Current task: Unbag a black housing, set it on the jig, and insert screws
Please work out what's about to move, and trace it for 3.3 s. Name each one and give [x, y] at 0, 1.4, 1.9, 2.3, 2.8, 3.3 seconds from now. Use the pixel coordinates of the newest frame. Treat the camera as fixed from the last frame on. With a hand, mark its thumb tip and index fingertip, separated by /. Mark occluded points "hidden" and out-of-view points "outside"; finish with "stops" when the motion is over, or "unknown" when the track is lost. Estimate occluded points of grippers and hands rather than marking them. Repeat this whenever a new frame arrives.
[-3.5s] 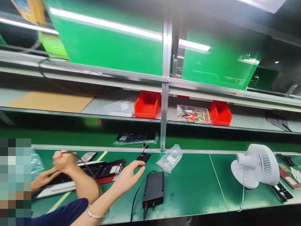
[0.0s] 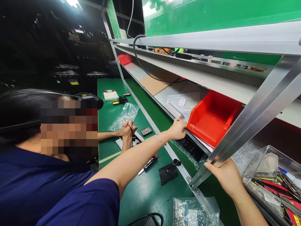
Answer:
left hand: [186, 131]/[187, 130] [169, 112]/[170, 104] [168, 105]/[165, 101] [211, 169]/[222, 177] [271, 217]/[285, 216] outside

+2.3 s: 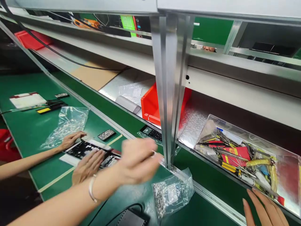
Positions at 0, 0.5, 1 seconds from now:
left hand: [153, 151]/[159, 154] [212, 167]/[218, 162] [284, 219]/[290, 206]

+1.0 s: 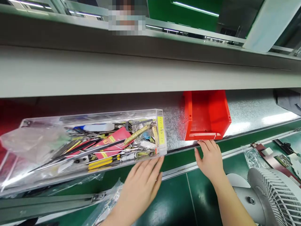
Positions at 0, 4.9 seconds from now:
left hand: [162, 171]/[164, 157] outside

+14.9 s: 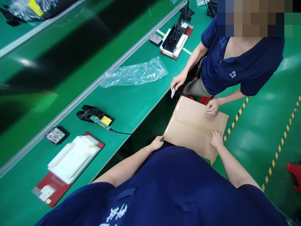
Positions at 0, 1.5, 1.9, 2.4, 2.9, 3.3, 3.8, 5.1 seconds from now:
brown cardboard box: [195, 127] [196, 126] [196, 125] [203, 126] [198, 133] [199, 128] [197, 126] [195, 131]
left hand: [167, 140]/[166, 138] [188, 128]/[188, 124] [190, 129]/[186, 126] [189, 146]/[183, 146] [170, 158]/[170, 151] [163, 155]/[171, 147] [171, 139]/[178, 135] [172, 135]/[170, 130]
right hand: [211, 140]/[212, 133] [211, 137]/[211, 132] [213, 140]/[216, 138] [212, 160]/[213, 164] [200, 185]/[203, 174] [193, 172]/[196, 169] [201, 146]/[202, 143] [241, 116]/[237, 115]

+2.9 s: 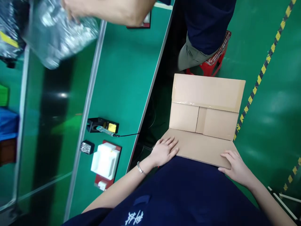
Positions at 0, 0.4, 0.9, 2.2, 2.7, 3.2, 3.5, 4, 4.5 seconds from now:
brown cardboard box: [205, 114] [207, 107] [203, 105] [200, 113] [201, 114] [199, 118] [199, 113] [201, 109] [204, 111]
left hand: [178, 149]/[178, 140] [175, 143]/[181, 135] [179, 127]/[185, 121] [178, 123]/[175, 118] [176, 132]/[171, 126] [177, 126]/[174, 122] [178, 118]/[174, 112] [197, 115]/[193, 102] [156, 111]/[160, 100]
right hand: [218, 168]/[220, 157] [211, 152]/[214, 149] [213, 127]/[214, 123] [264, 72]/[258, 74] [242, 69]/[245, 77] [215, 87]/[220, 84] [208, 77]/[216, 82] [203, 106]/[203, 104] unknown

